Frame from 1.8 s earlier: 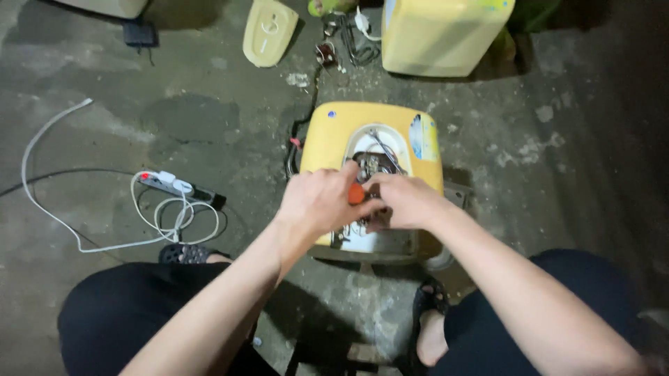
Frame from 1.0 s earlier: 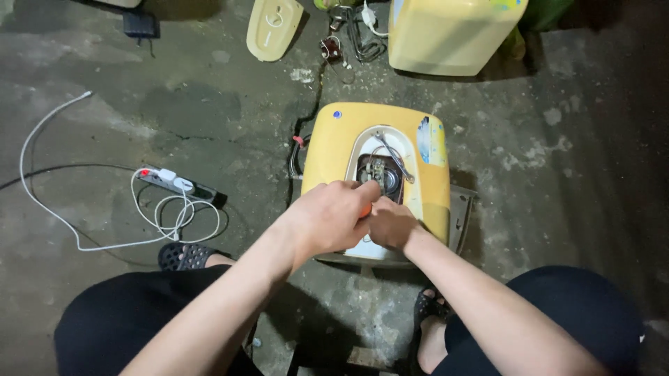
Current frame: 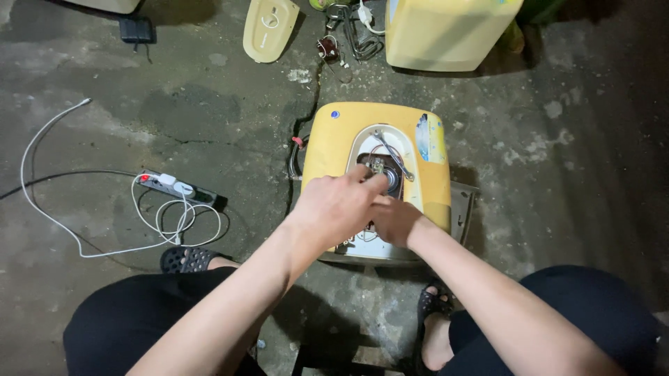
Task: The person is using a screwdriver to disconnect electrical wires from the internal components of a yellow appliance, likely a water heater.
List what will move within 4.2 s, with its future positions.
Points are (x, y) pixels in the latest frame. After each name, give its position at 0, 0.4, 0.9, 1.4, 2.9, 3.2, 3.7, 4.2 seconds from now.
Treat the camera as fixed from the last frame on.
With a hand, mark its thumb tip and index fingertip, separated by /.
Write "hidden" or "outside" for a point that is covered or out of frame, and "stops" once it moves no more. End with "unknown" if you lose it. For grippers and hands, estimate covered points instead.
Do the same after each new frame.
orange-handled screwdriver: (366, 200) (363, 196) (364, 194) (364, 193) (369, 193) (375, 195) (374, 183) hidden
left hand: (374, 206)/(375, 186) (379, 210)/(352, 184) (372, 205)/(395, 177) (371, 202)/(360, 184) (386, 203)/(374, 187) (395, 210)/(383, 176) (384, 203)/(372, 170) (391, 198)/(382, 187)
right hand: (371, 226)/(363, 217) (390, 230)/(377, 215) (382, 224)/(384, 223) (376, 220)/(372, 215) (364, 214)/(361, 168) (367, 216)/(367, 162) (368, 205)/(372, 164) (376, 224)/(370, 209)

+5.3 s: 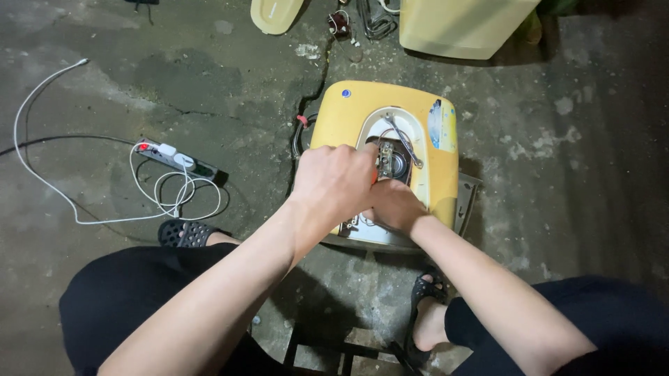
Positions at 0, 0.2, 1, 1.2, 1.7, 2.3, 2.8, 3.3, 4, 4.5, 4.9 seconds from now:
orange-handled screwdriver: (374, 176) (377, 187) (375, 188) (377, 183) (356, 159) (350, 152) (350, 153) (343, 152) (339, 150) (370, 167) (370, 165)
left hand: (374, 183)/(357, 169) (378, 199)/(377, 162) (366, 201)/(380, 177) (388, 192)/(368, 173) (378, 152)/(341, 157) (370, 146)/(337, 150) (366, 149)/(337, 151) (363, 148)/(332, 152) (358, 145)/(329, 148) (385, 169)/(356, 164) (387, 165)/(355, 160)
right hand: (364, 215)/(370, 204) (360, 206)/(367, 198) (363, 221)/(362, 210) (369, 218)/(367, 209) (362, 222)/(362, 209) (362, 209)/(367, 208) (365, 207)/(367, 204) (360, 206)/(364, 207) (367, 206)/(367, 203) (365, 202)/(367, 206) (367, 198)/(367, 201)

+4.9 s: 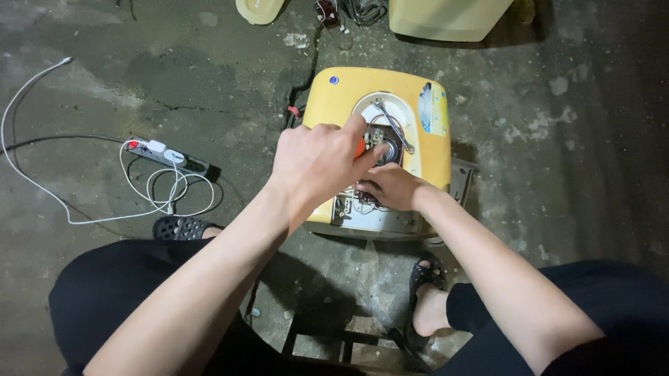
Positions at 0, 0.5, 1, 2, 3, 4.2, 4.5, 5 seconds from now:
orange-handled screwdriver: (360, 149) (368, 160) (368, 166) (352, 168) (342, 158) (353, 152) (366, 150) (371, 150)
left hand: (377, 149)/(345, 145) (368, 179)/(369, 144) (364, 173)/(373, 142) (359, 175)/(362, 143) (350, 162)/(350, 145) (354, 145)/(356, 136) (361, 148)/(367, 142) (376, 150)/(379, 145)
right hand: (361, 186)/(361, 188) (365, 192)/(363, 195) (358, 196)/(349, 191) (346, 192)/(355, 183) (365, 197)/(352, 179) (442, 152)/(458, 123) (470, 189)/(487, 171) (446, 144)/(445, 136)

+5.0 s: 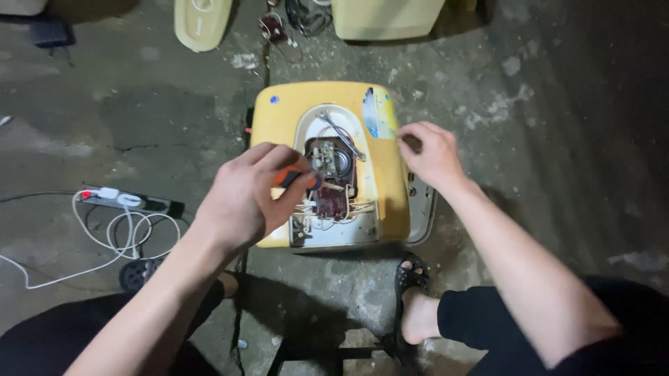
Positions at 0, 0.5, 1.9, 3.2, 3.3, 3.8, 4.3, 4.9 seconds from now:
orange-handled screwdriver: (297, 180) (307, 207) (277, 214) (296, 200) (298, 201) (319, 216) (349, 202) (361, 191)
left hand: (303, 178)/(304, 172) (315, 209)/(310, 199) (272, 229)/(280, 212) (294, 213)/(300, 195) (296, 214)/(300, 197) (316, 223)/(325, 207) (337, 207)/(351, 187) (355, 216)/(383, 202)
right hand: (402, 143)/(399, 135) (349, 208)/(342, 203) (376, 227)/(364, 216) (357, 204)/(352, 194) (359, 201)/(351, 191) (360, 206)/(346, 204) (359, 207)/(358, 205) (364, 214)/(361, 213)

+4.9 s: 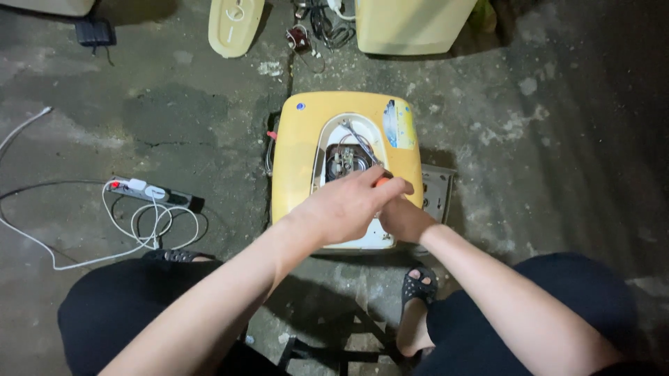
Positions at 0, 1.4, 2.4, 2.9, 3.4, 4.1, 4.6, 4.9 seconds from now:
left hand: (376, 204)/(402, 193) (361, 200)/(389, 184) (365, 208)/(386, 180) (389, 208)/(379, 177) (384, 206)/(396, 189) (404, 204)/(404, 183) (398, 197)/(387, 180) (366, 197)/(390, 180)
right hand: (376, 214)/(373, 214) (371, 215)/(370, 216) (364, 209)/(365, 212) (369, 216)/(364, 216) (370, 217)/(366, 213) (370, 219)/(370, 209) (381, 211)/(379, 195) (372, 201)/(385, 194)

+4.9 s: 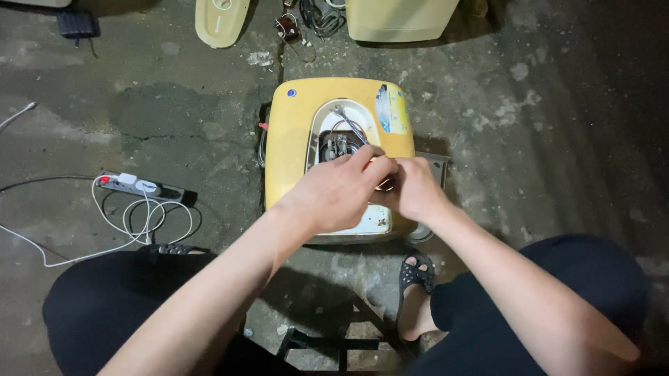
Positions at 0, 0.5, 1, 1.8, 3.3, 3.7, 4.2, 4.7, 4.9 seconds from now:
orange-handled screwdriver: hidden (372, 175) (364, 164) hidden (371, 172) (368, 164) (370, 163) (375, 178) (378, 184)
left hand: (358, 190)/(382, 172) (378, 187)/(368, 169) (373, 169)/(350, 155) (371, 189)/(387, 165) (380, 191)/(396, 171) (365, 188)/(384, 167) (370, 187)/(388, 163) (371, 189)/(397, 168) (378, 196)/(385, 168)
right hand: (365, 194)/(377, 187) (370, 193)/(375, 189) (363, 193)/(362, 181) (367, 192)/(364, 161) (343, 235)/(350, 200) (332, 253)/(334, 223) (366, 210)/(368, 204) (366, 204)/(367, 203) (369, 204)/(370, 204)

